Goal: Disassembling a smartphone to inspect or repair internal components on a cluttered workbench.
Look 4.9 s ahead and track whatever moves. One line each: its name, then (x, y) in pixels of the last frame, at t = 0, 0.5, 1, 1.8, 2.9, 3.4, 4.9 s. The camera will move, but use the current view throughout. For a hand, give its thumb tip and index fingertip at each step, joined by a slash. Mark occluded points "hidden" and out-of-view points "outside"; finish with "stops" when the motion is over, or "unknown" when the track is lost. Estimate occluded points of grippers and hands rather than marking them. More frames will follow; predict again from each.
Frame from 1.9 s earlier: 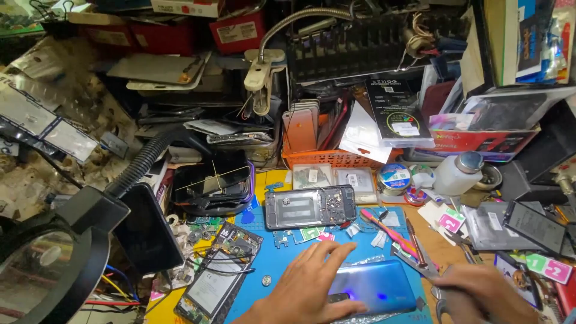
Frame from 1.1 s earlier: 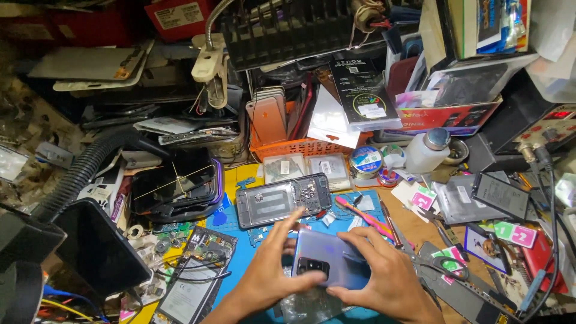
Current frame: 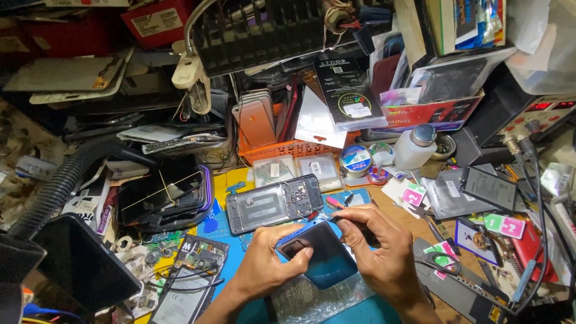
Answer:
blue smartphone body: (318, 255) (317, 254) (315, 254) (303, 242) (292, 249) (292, 252) (297, 255)
blue gradient phone back cover with dark inside: (319, 257) (318, 256) (316, 256) (304, 243) (293, 251) (293, 254) (298, 257)
flat dark pry tool: (363, 232) (362, 237) hidden hidden (377, 252) (377, 246) (334, 223)
left hand: (310, 249)/(303, 255) (309, 248)/(300, 254) (305, 249)/(302, 255) (268, 231)/(310, 205) (245, 234)/(312, 211) (246, 228)/(317, 217) (259, 234)/(318, 225)
right hand: (343, 225)/(336, 214) (342, 231)/(335, 223) (371, 245)/(358, 232) (297, 277)/(325, 219) (384, 263)/(385, 247) (374, 258)/(375, 243) (330, 226)/(319, 219)

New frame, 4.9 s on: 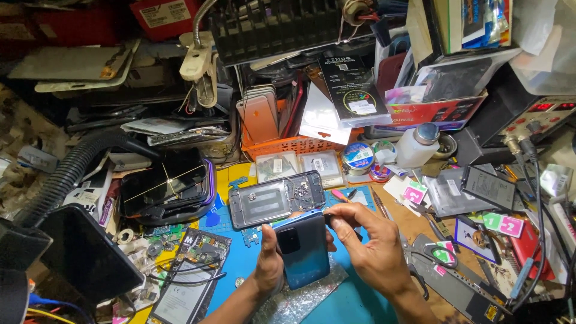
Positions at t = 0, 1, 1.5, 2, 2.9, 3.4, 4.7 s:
blue smartphone body: (302, 249) (291, 240) (292, 238) (290, 240) (259, 222) (230, 214) (282, 256)
blue gradient phone back cover with dark inside: (303, 252) (292, 242) (293, 242) (297, 246) (360, 235) (312, 265) (332, 269)
flat dark pry tool: (340, 219) (365, 237) (370, 238) stops
left hand: (265, 228)/(323, 221) (239, 210)/(303, 200) (242, 212)/(299, 198) (242, 211)/(299, 196) (196, 205)/(264, 182) (158, 207)/(226, 174) (298, 229)/(280, 202)
right hand: (335, 221)/(325, 214) (356, 251)/(355, 225) (294, 282)/(316, 234) (310, 274)/(322, 237) (371, 259)/(365, 242) (312, 309)/(310, 285) (325, 298)/(337, 252)

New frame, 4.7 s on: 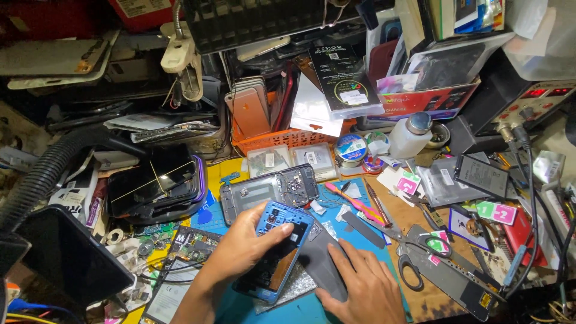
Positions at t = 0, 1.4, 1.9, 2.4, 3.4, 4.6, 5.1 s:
blue smartphone body: (274, 252) (290, 266) stops
blue gradient phone back cover with dark inside: (326, 263) (401, 196) stops
slim precision screwdriver: (377, 202) (377, 202) (346, 223) (335, 224) (323, 221) (316, 227) (316, 224)
left hand: (288, 224)/(271, 197) (336, 285)/(327, 236) (336, 285)/(333, 239) (336, 287)/(331, 242) (334, 288)/(329, 242) (329, 289)/(325, 243) (324, 291)/(324, 242)
right hand: (319, 292)/(331, 245) (396, 216)/(396, 212) (351, 210)/(350, 202) (335, 218)/(334, 207) (327, 224)/(322, 196) (320, 230)/(315, 203) (319, 228)/(323, 203)

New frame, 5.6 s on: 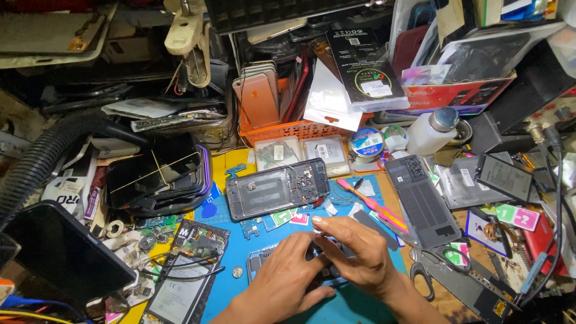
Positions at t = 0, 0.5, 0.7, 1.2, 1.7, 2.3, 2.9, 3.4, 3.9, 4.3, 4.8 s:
slim precision screwdriver: (318, 239) (317, 236) (342, 227) (351, 231) (352, 232) (350, 231) (357, 237) (355, 248) (354, 248) (353, 247) (329, 245)
left hand: (332, 294)/(328, 260) (332, 295)/(326, 263) (334, 288)/(335, 247) (335, 285)/(338, 240) (335, 286)/(339, 240) (336, 284)/(338, 240) (336, 284)/(338, 242) (336, 283)/(338, 244) (335, 285)/(339, 243) (336, 285)/(338, 244) (328, 287)/(321, 246)
right hand: (317, 242)/(316, 221) (322, 240)/(318, 214) (347, 229)/(353, 201) (354, 236)/(360, 212) (352, 237)/(360, 212) (347, 243)/(354, 213) (360, 248)/(367, 219) (353, 255)/(360, 231) (352, 257)/(359, 232) (352, 256)/(359, 231) (329, 257)/(335, 233)

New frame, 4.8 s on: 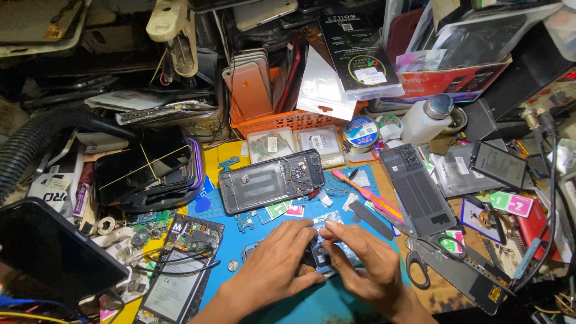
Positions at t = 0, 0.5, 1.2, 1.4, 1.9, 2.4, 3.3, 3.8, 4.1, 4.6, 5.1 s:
blue smartphone body: (295, 257) (294, 255) (294, 256) (294, 256) (294, 259) (286, 267) (286, 267) (293, 263) (292, 258) stops
slim precision screwdriver: (324, 236) (315, 243) (316, 240) (323, 237) (350, 233) (345, 237) (338, 243) (339, 241) (341, 238) (342, 232) (338, 232)
right hand: (324, 248)/(330, 223) (318, 247)/(316, 231) (323, 249)/(319, 227) (329, 250)/(332, 222) (357, 238)/(364, 211) (346, 243)/(354, 218) (339, 246)/(343, 222) (340, 242)/(345, 216) (339, 241)/(346, 213) (339, 241)/(348, 215) (330, 244)/(339, 216)

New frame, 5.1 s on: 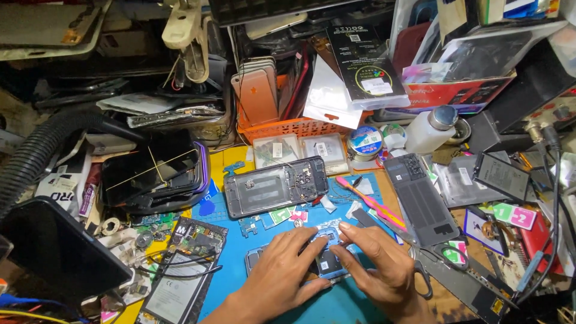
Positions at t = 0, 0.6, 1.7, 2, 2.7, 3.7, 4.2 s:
slim precision screwdriver: (342, 239) (333, 242) (339, 239) (340, 240) (344, 237) (360, 236) (363, 259)
left hand: (330, 285)/(327, 238) (325, 285)/(330, 234) (328, 285)/(326, 254) (328, 286)/(325, 253) (329, 287)/(325, 252) (305, 225)/(301, 222) (313, 235)/(306, 224)
right hand: (334, 251)/(344, 223) (342, 253)/(336, 229) (345, 249)/(342, 218) (344, 248)/(341, 222) (345, 244)/(349, 217) (367, 243)/(382, 217) (365, 263)/(373, 241)

